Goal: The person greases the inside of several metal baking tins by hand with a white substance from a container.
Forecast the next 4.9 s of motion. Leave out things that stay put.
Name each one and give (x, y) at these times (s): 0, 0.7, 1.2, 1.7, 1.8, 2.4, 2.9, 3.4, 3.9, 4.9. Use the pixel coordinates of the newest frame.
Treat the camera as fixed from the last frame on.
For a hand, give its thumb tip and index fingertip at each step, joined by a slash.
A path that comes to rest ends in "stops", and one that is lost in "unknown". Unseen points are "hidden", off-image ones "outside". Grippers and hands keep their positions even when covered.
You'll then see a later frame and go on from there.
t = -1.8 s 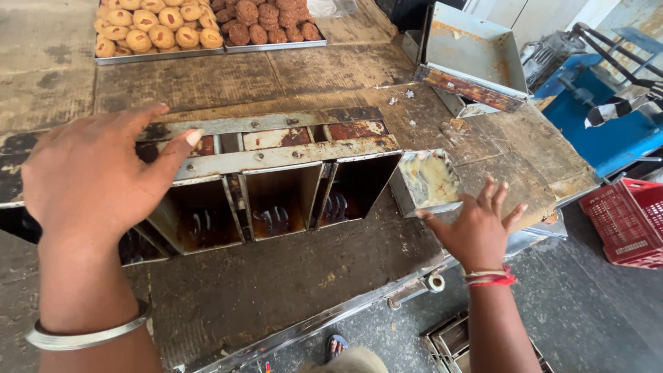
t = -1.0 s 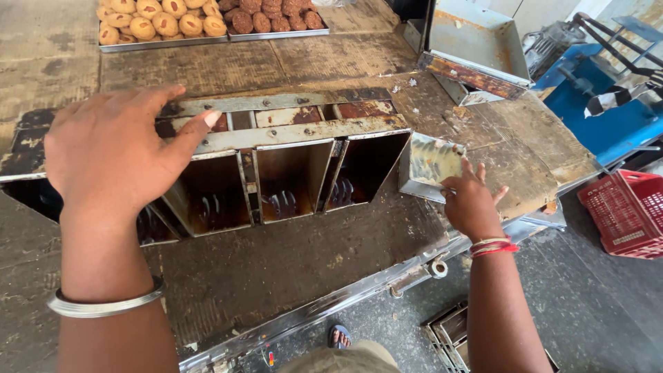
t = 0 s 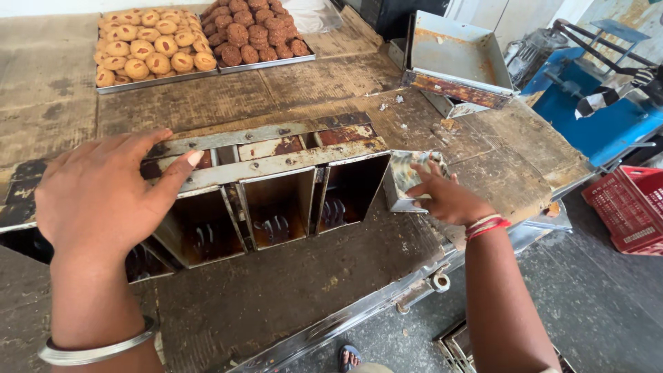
four-compartment metal loaf tin: (218, 195) (220, 194) (215, 193) (221, 187) (221, 188) (230, 185) (239, 175) (243, 177) (242, 172) (247, 160)
small square metal grease container: (414, 180) (402, 175) stops
left hand: (192, 160)/(155, 133) (197, 157)/(160, 131) (184, 157)/(147, 133) (174, 153)/(152, 130) (175, 155)/(157, 132) (191, 150)/(171, 129) (201, 133)/(177, 114) (209, 114)/(183, 110) (225, 140)/(189, 102) (184, 173)/(192, 92)
right hand: (418, 207)/(407, 198) (425, 204)/(412, 190) (463, 179)/(444, 183) (442, 197)/(441, 193) (436, 198)/(440, 195) (442, 197)/(440, 203) (437, 199)/(420, 234) (357, 181)/(351, 138) (349, 181)/(348, 141) (345, 190)/(336, 160)

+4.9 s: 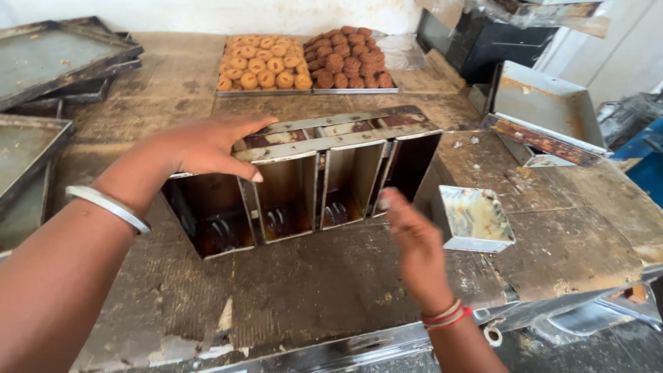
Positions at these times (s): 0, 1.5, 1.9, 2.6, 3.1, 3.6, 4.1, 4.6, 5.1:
four-compartment metal loaf tin: (309, 176) (291, 171) (289, 170) (287, 175) (283, 163) (284, 163) (278, 164) (284, 167) (274, 176)
small square metal grease container: (473, 218) (454, 217) (452, 224) stops
left hand: (256, 180)/(273, 113) (235, 179)/(254, 111) (228, 178)/(249, 110) (221, 176)/(242, 117) (219, 161)/(238, 104) (220, 155)/(237, 103) (217, 167)/(236, 107) (220, 172)/(239, 112) (213, 181)/(230, 116)
right hand: (394, 215)/(388, 186) (445, 204)/(456, 217) (397, 247)/(382, 229) (257, 230)/(251, 206) (254, 182)/(254, 161) (195, 224)/(171, 186) (193, 230)/(196, 210) (235, 236)/(222, 216) (429, 281)/(431, 276)

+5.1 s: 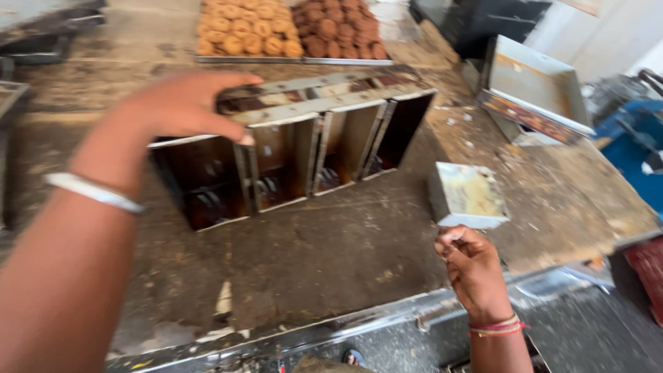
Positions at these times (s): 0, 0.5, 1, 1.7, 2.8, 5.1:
four-compartment metal loaf tin: (302, 143) (301, 135) (300, 138) (298, 139) (285, 142) (213, 46)
left hand: (244, 146)/(256, 79) (247, 146)/(259, 74) (245, 148)/(254, 77) (240, 150)/(246, 62) (227, 159)/(234, 70) (356, 14)/outside
right hand: (445, 246)/(448, 241) (437, 219)/(463, 193) (469, 244)/(468, 219) (493, 228)/(495, 237) (488, 209)/(496, 200) unknown

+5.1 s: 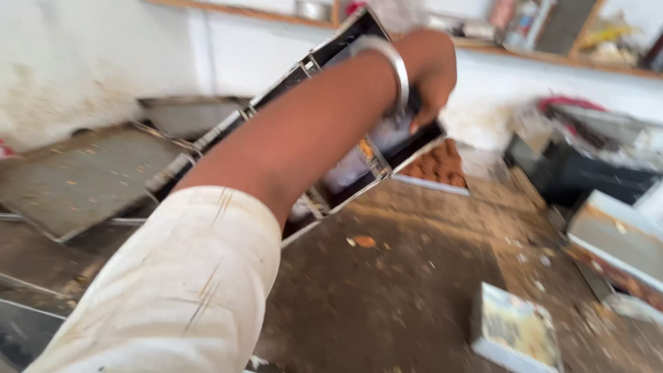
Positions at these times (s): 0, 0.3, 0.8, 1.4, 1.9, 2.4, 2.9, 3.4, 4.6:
four-compartment metal loaf tin: (306, 135) (346, 222) (348, 240) (368, 260) (373, 256) (370, 252) (360, 244) (353, 238) (352, 238)
small square metal grease container: (515, 328) (515, 328) (515, 328) (537, 320) (518, 328) (518, 328) (518, 328) (518, 328) (535, 315)
left hand: (409, 128)/(407, 117) (478, 254)/(481, 243) (508, 315)/(510, 303) (343, 218)/(334, 170) (306, 217)/(297, 181) (312, 224)/(300, 198) (307, 218)/(299, 185) (296, 212)/(286, 185) (272, 238)/(320, 167)

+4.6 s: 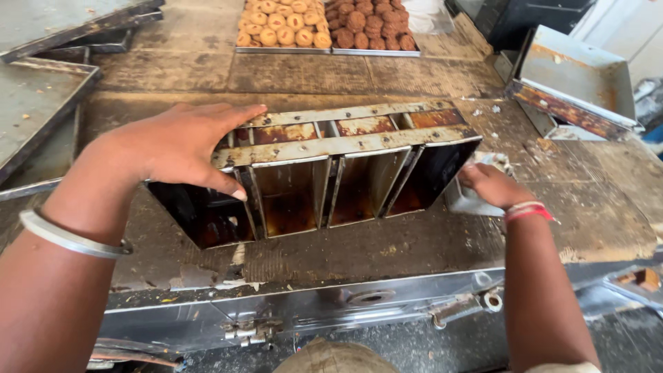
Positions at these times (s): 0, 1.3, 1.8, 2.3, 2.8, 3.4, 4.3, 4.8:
small square metal grease container: (479, 184) (488, 199) stops
left hand: (241, 196)/(266, 99) (223, 177)/(262, 91) (228, 174)/(264, 97) (232, 180)/(265, 94) (235, 176)/(266, 94) (237, 175)/(267, 92) (228, 177)/(269, 96) (239, 181)/(274, 99)
right hand: (469, 160)/(461, 173) (432, 238)/(391, 237) (275, 185)/(264, 165) (270, 184)/(271, 197) (233, 211)/(259, 196) (327, 190)/(343, 193) (297, 218)/(336, 224) (428, 169)/(441, 201)

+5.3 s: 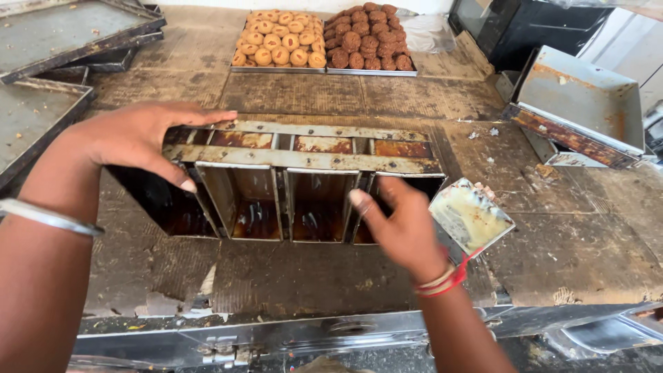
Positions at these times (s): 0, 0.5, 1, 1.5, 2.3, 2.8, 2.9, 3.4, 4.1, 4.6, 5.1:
four-compartment metal loaf tin: (282, 179) (283, 176) (277, 180) (279, 179) (269, 173) (272, 176) (277, 177) (277, 181) (284, 175) (294, 185) (338, 217)
small square metal grease container: (469, 218) (469, 218) (464, 206) (466, 192) (454, 195) stops
left hand: (199, 196)/(242, 111) (199, 195)/(233, 111) (197, 200)/(230, 121) (199, 199)/(227, 122) (203, 192)/(225, 121) (203, 192)/(225, 118) (202, 191)/(225, 118) (197, 199)/(222, 117) (199, 190)/(225, 116) (312, 194)/(324, 108) (344, 248)/(356, 187)
right hand: (347, 207)/(365, 211) (347, 240)/(385, 244) (472, 228)/(497, 177) (445, 200)/(489, 179) (514, 213)/(471, 194) (470, 211)/(480, 223) (464, 206)/(469, 209) (437, 220)/(472, 184) (292, 294)/(294, 268) (310, 354)/(327, 321) outside

